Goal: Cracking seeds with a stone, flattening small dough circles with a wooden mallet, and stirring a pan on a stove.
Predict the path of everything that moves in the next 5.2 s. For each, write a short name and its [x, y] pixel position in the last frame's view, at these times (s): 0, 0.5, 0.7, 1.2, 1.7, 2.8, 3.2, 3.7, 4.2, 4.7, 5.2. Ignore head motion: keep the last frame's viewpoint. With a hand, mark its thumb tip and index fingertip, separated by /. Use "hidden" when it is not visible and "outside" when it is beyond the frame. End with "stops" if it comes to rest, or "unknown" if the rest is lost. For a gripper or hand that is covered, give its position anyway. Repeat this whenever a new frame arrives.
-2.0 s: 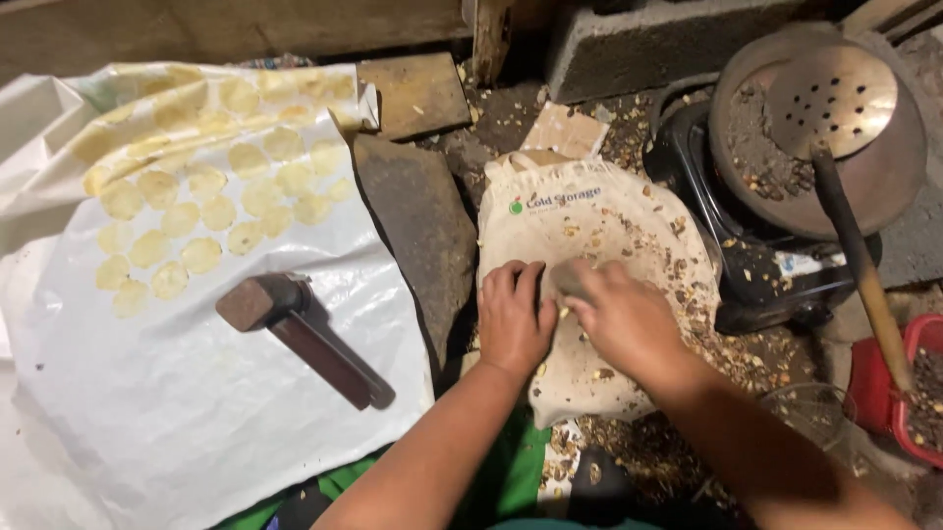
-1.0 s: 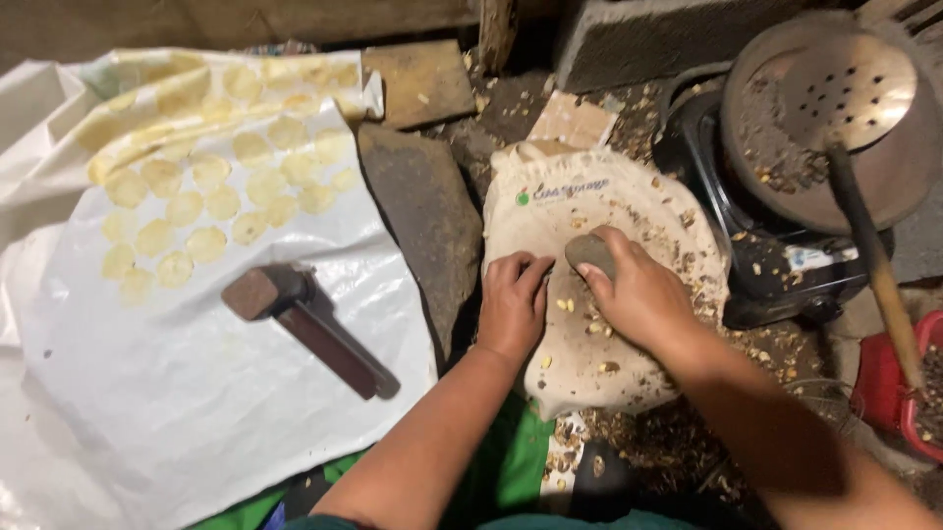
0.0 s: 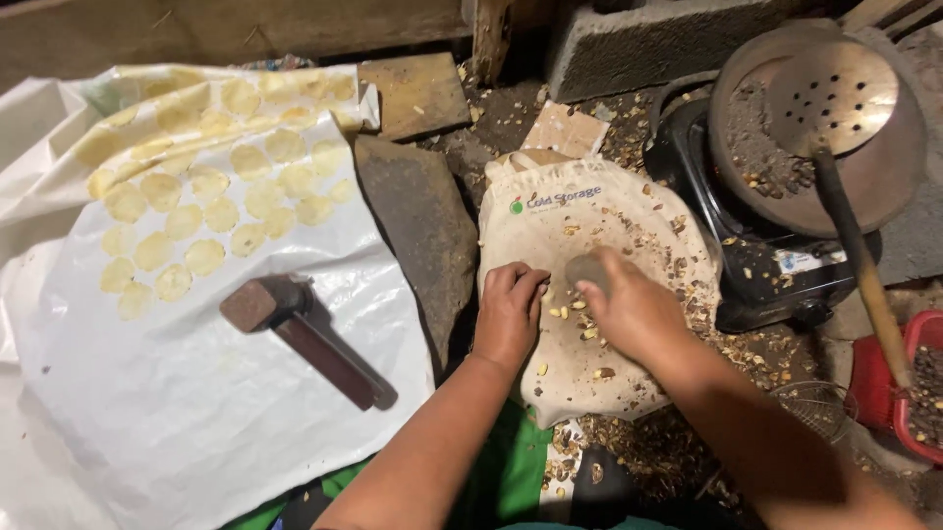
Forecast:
rounded grey stone: [586, 274] [559, 275] [582, 270] [583, 278] [556, 290] [580, 270] [588, 280] [576, 267] [555, 272] [566, 269] [557, 260]
left hand: [544, 289]/[546, 277] [535, 287]/[533, 263] [535, 284]/[535, 267] [544, 277]/[540, 273] [542, 277]/[539, 267] [540, 280]/[543, 269] [549, 286]/[545, 266] [536, 280]/[536, 271] [538, 291]/[527, 270] [529, 280]/[532, 252] [520, 284]/[521, 249]
right hand: [582, 289]/[588, 254] [565, 295]/[568, 256] [578, 290]/[586, 255] [591, 297]/[586, 257] [565, 302]/[558, 269] [579, 286]/[593, 258] [585, 294]/[591, 258] [578, 282]/[584, 251] [562, 292]/[559, 253] [566, 284]/[575, 252] [556, 287]/[561, 244]

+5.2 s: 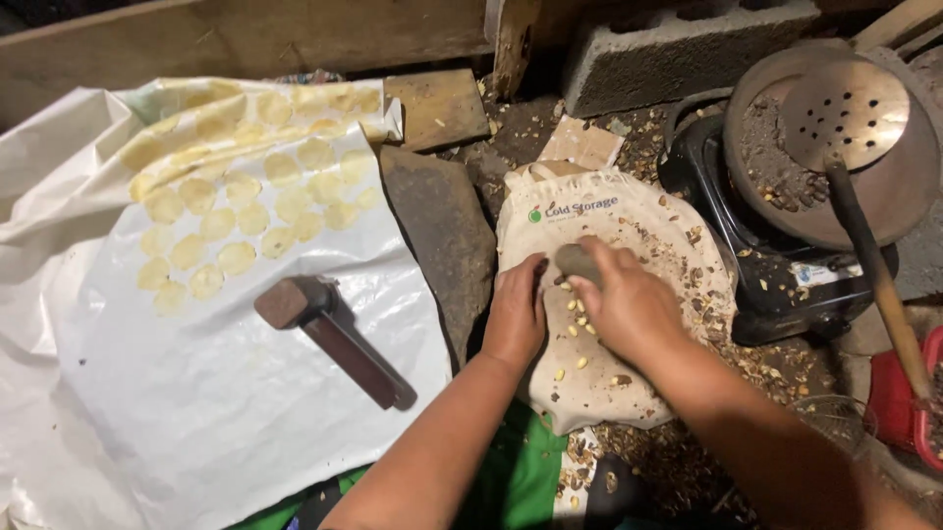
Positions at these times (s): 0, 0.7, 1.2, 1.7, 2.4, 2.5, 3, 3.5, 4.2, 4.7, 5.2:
rounded grey stone: [576, 262] [568, 260] [601, 253] stops
perforated metal skimmer with wooden handle: [835, 172] [835, 172] [835, 172] [835, 172] [835, 172] [835, 172] [848, 169] [935, 190] [823, 207] [914, 185] [852, 193]
left hand: [539, 284]/[542, 250] [552, 288]/[545, 267] [547, 525]/[584, 512] [565, 504]/[562, 499] [619, 377]/[618, 369] [615, 376]/[615, 370] [577, 342]/[586, 356] [614, 404]/[623, 415] [604, 387]/[604, 414] [600, 388]/[603, 410] [581, 345]/[590, 371]
right hand: [575, 288]/[580, 247] [570, 279]/[570, 244] [690, 293]/[692, 268] [642, 369]/[636, 357] [634, 388]/[628, 391] [631, 385]/[621, 389] [859, 281]/[914, 273] outside [902, 290]/[885, 267] [909, 318]/[929, 286] [898, 332]/[909, 296]

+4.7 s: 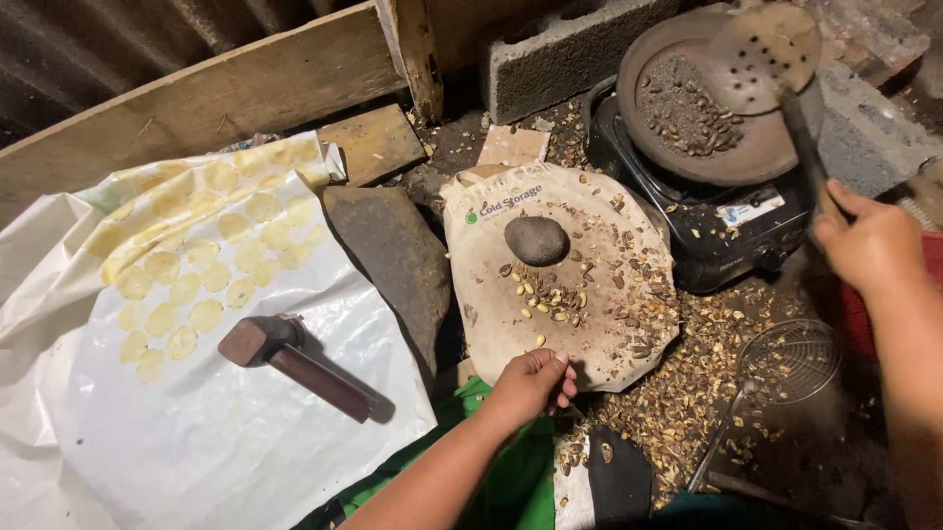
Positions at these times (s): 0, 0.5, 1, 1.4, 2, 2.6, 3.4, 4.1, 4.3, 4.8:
perforated metal skimmer with wooden handle: [791, 107] [738, 127] [724, 109] stops
handful of pale yellow shelled kernels: hidden hidden hidden hidden hidden [520, 306] [562, 323] [558, 348] [555, 345] hidden
left hand: [562, 355]/[570, 375] [533, 318]/[547, 341] [509, 313]/[512, 312] [533, 356]/[529, 345] [532, 305]/[527, 290] [520, 283]/[527, 288] [563, 319]/[565, 315] [584, 345]/[578, 340] [577, 346]/[576, 338] [490, 286]/[496, 309]
right hand: [826, 226]/[836, 193] [818, 240]/[819, 205] [591, 263]/[582, 260] [615, 275]/[614, 267] [619, 306]/[618, 295] [618, 300]/[610, 288] [589, 313]/[575, 311] [589, 334]/[587, 354] [592, 329]/[588, 351] [593, 302]/[592, 296]

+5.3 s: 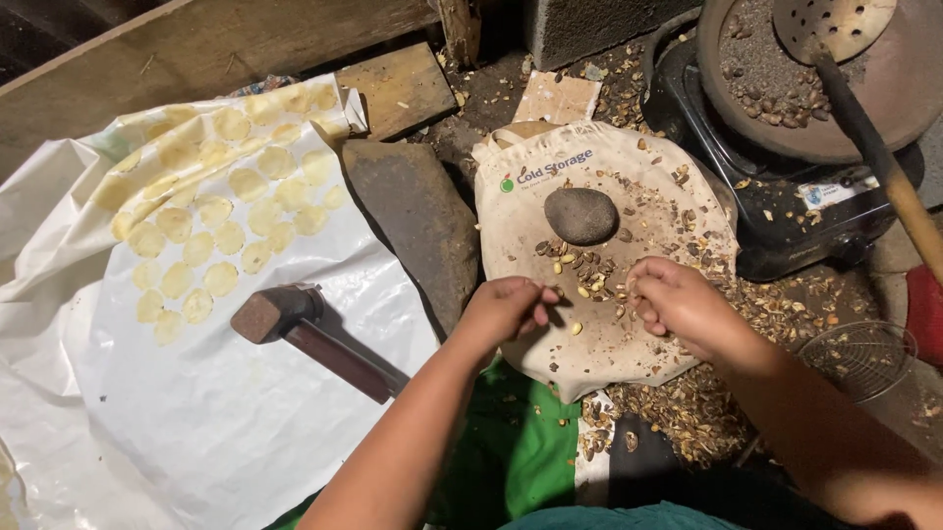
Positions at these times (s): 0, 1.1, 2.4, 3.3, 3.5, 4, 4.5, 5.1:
brown square-headed mallet: [301, 333] [301, 333] [301, 333] [352, 331] [393, 303] [343, 243] [345, 235] [358, 252]
left hand: [538, 284]/[547, 295] [566, 308]/[568, 297] [540, 295]/[563, 287] [282, 288]/[295, 282] [330, 266]/[330, 263] [315, 274]/[307, 271] [330, 265]/[330, 259] [301, 297]/[288, 288]
right hand: [638, 287]/[625, 284] [609, 294]/[608, 286] [650, 317]/[645, 292] [362, 358]/[384, 326] [398, 323]/[422, 293] [343, 265]/[390, 240] [337, 259]/[386, 233] [354, 268]/[400, 236]

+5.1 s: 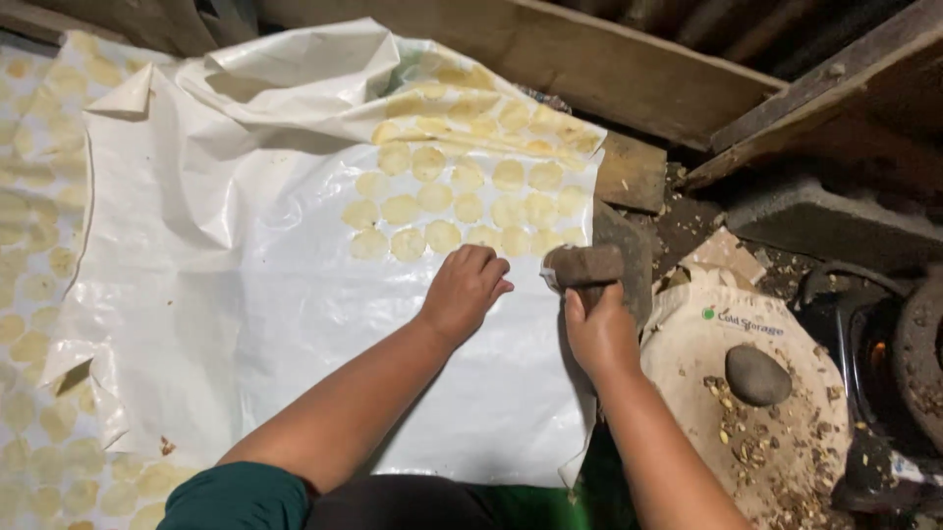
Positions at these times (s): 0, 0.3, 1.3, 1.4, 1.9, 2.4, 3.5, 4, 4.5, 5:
brown square-headed mallet: [585, 280] [612, 261] [563, 271] [589, 249] [566, 253] [635, 253] [574, 258] [662, 232] [536, 276] [512, 292]
left hand: [514, 284]/[504, 269] [500, 283]/[502, 276] [483, 278]/[484, 270] [487, 282]/[486, 269] [477, 278]/[470, 268] [523, 283]/[517, 281] [464, 286]/[462, 285] [493, 282]/[483, 273] [458, 275]/[455, 271] [448, 273]/[438, 272]
right hand: [572, 290]/[610, 285] [577, 277]/[624, 266] [550, 282]/[577, 282] [565, 266]/[592, 277] [559, 276]/[584, 286] [608, 280]/[627, 287] [558, 288]/[591, 277] [591, 252]/[627, 251] [520, 293]/[549, 296] [502, 320]/[544, 303]

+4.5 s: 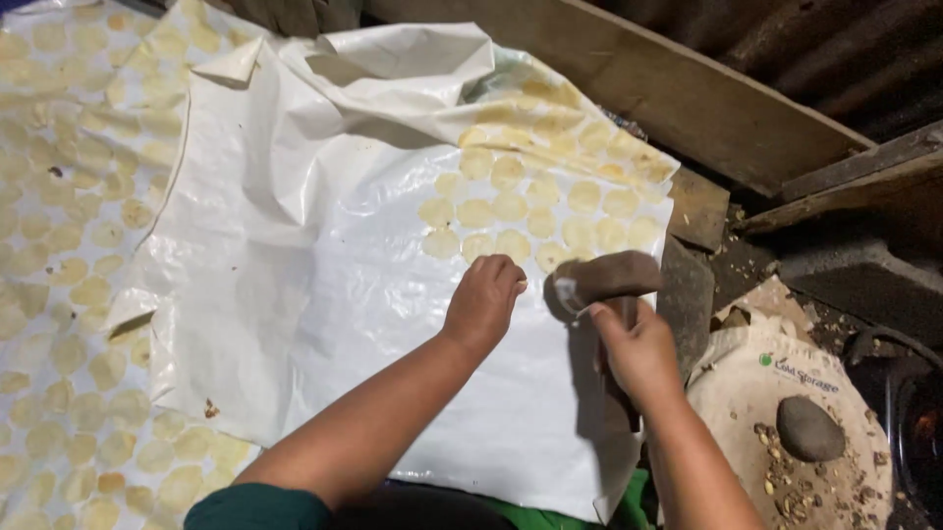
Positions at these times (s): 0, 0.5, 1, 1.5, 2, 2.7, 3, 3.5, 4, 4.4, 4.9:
brown square-headed mallet: [611, 291] [576, 304] [618, 274] [703, 233] [554, 272] [553, 291] [602, 238] [558, 249] [722, 230] [513, 271] [582, 269]
left hand: [526, 279]/[521, 274] [516, 275]/[506, 273] [503, 275]/[505, 265] [525, 274]/[517, 272] [475, 277]/[487, 272] [480, 262]/[475, 261] [480, 268]/[473, 259] [463, 273]/[456, 268] [490, 280]/[482, 277] [439, 284]/[451, 275] [468, 289]/[460, 263]
right hand: [592, 306]/[616, 314] [563, 330]/[604, 320] [585, 288]/[607, 295] [656, 262]/[661, 258] [541, 294]/[564, 298] [532, 305]/[563, 297] [561, 263]/[587, 269] [533, 281]/[564, 281] [639, 256]/[660, 226] [508, 299]/[533, 305] [535, 305]/[567, 298]

